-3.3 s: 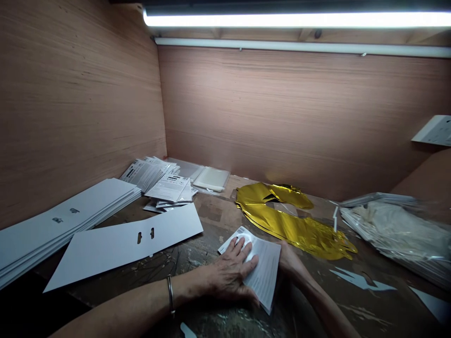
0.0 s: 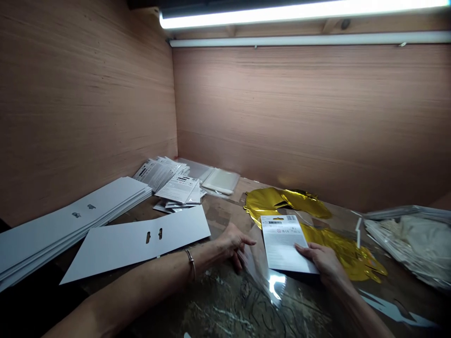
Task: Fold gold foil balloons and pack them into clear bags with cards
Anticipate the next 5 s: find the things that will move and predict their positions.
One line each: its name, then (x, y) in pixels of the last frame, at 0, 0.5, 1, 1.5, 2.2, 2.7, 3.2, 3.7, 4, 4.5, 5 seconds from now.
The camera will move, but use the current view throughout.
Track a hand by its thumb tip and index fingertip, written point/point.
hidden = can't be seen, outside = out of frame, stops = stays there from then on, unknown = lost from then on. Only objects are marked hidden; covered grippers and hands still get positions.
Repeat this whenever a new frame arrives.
folded white printed card: (288, 244) (315, 245) (313, 263) (276, 316) (273, 291) (271, 275) (272, 267) (274, 266) (277, 264) (255, 256) (249, 252)
clear plastic bag: (264, 268) (227, 187) (226, 184) (247, 235) (253, 242) (259, 223) (263, 239) (275, 272) (279, 269) (261, 266) (253, 260)
left hand: (254, 242)/(248, 243) (227, 187)/(225, 188) (231, 194)/(234, 196) (251, 232)/(246, 235) (246, 236)/(241, 246) (258, 243)/(255, 241) (265, 250)/(264, 243) (264, 267)/(273, 267) (263, 269)/(271, 269) (256, 249)/(250, 245) (244, 281)/(250, 260)
right hand: (293, 246)/(300, 251) (324, 253)/(325, 251) (326, 269)/(322, 267) (301, 325)/(299, 329) (285, 284)/(287, 293) (286, 268)/(285, 272) (276, 294)/(278, 302) (291, 279)/(286, 269) (285, 278)/(277, 268) (330, 237)/(329, 241) (356, 236)/(362, 236)

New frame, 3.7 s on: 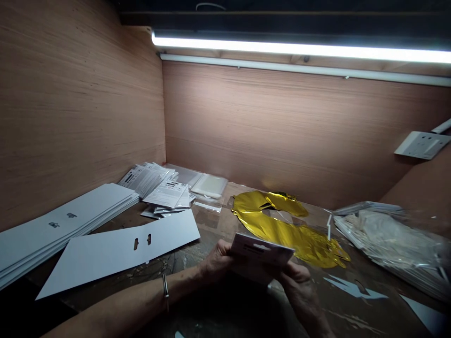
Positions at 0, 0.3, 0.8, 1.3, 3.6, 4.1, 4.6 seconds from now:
folded white printed card: (258, 258) (261, 257) (242, 254) (237, 251) (243, 245) (242, 250) (242, 255)
clear plastic bag: (258, 260) (261, 259) (244, 262) (238, 259) (245, 250) (243, 255) (243, 262)
short white straw: (329, 232) (329, 232) (329, 232) (332, 228) (267, 267) hidden hidden
left hand: (249, 260)/(257, 259) (249, 262)/(256, 262) (243, 246)/(238, 244) (233, 279)/(238, 258) (249, 267)/(249, 268) (248, 277)/(250, 280) (249, 281)/(245, 278)
right hand: (272, 268)/(268, 260) (267, 269)/(262, 261) (305, 232)/(305, 236) (327, 231)/(332, 230) (273, 262)/(270, 266) (276, 283)/(267, 283) (274, 288)/(268, 295)

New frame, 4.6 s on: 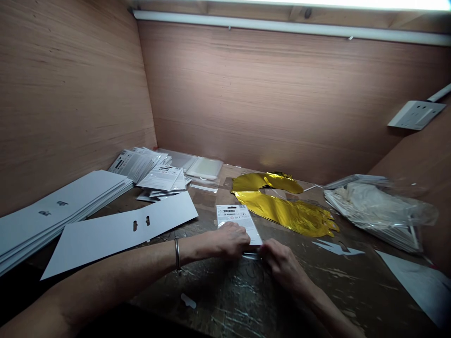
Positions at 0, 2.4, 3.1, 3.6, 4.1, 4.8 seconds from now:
folded white printed card: (238, 227) (241, 237) (249, 245) (195, 180) (188, 180) (180, 179)
clear plastic bag: (240, 233) (242, 242) (249, 246) (195, 180) (188, 180) (180, 179)
left hand: (246, 248)/(242, 246) (257, 254)/(254, 235) (230, 264)/(225, 253) (189, 199)/(188, 196) unknown
right hand: (268, 252)/(263, 258) (333, 320)/(308, 292) (264, 261)/(263, 247) unknown

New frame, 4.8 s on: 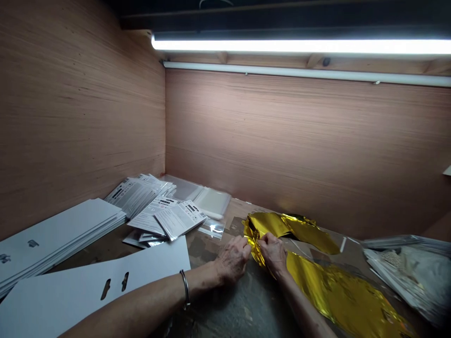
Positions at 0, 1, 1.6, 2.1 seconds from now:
gold foil balloon: (310, 277) (436, 258) (311, 337) (292, 327)
left hand: (246, 256)/(250, 256) (291, 246)/(301, 268) (251, 299)/(251, 299) (256, 274)/(253, 243)
right hand: (263, 239)/(262, 244) (412, 289)/(386, 273) (278, 310)/(277, 292) (279, 289)/(274, 256)

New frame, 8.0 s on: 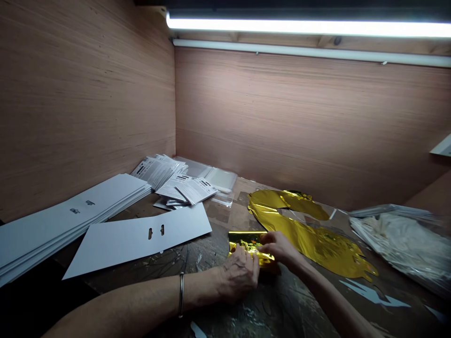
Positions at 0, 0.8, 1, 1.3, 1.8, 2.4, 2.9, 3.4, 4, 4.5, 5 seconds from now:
gold foil balloon: (252, 250) (262, 273) (261, 270) (262, 260) (260, 262) (260, 258) (233, 284) (237, 272) (236, 278) (235, 270) (240, 271)
white folding printed card: (146, 236) (146, 236) (146, 236) (146, 236) (146, 236) (146, 236) (146, 236) (184, 272) (189, 265) (206, 263) (217, 264)
left hand: (248, 274)/(257, 259) (255, 307)/(274, 276) (253, 316)/(271, 280) (253, 275)/(262, 256) (254, 280)/(261, 272) (253, 268)/(259, 263) (224, 245)/(223, 245) (158, 335)/(179, 265) (139, 243)/(131, 235) (183, 233)/(195, 222) unknown
right hand: (267, 249)/(261, 245) (281, 283)/(268, 274) (277, 294)/(267, 291) (277, 274)/(273, 274) (279, 271)/(275, 266) (279, 276)/(272, 268) (252, 260)/(255, 271) (249, 257)/(251, 264) (250, 257)/(253, 265) (247, 250)/(247, 256) (252, 250)/(249, 253)

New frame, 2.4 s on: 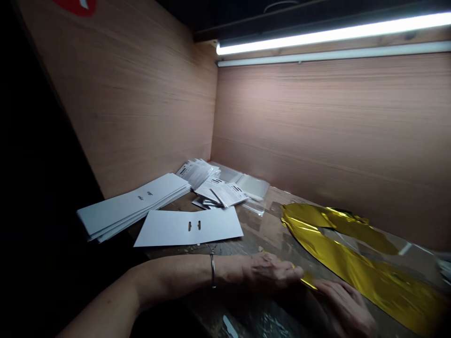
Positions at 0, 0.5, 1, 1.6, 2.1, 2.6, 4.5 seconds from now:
gold foil balloon: (296, 275) (266, 291) (269, 281) (267, 289) (265, 281) (271, 284) hidden
white folding printed card: (192, 226) (192, 226) (219, 266) (222, 261) (239, 263) (247, 269) (297, 245)
left hand: (288, 283)/(294, 280) (257, 250)/(256, 250) (196, 314)/(214, 259) (184, 231)/(177, 224) (222, 229)/(230, 222) unknown
right hand: (320, 301)/(311, 289) (288, 273)/(291, 286) (283, 269)/(285, 278) (284, 271)/(287, 282) (280, 263)/(280, 270) (286, 265)/(282, 267) (312, 255)/(310, 251)

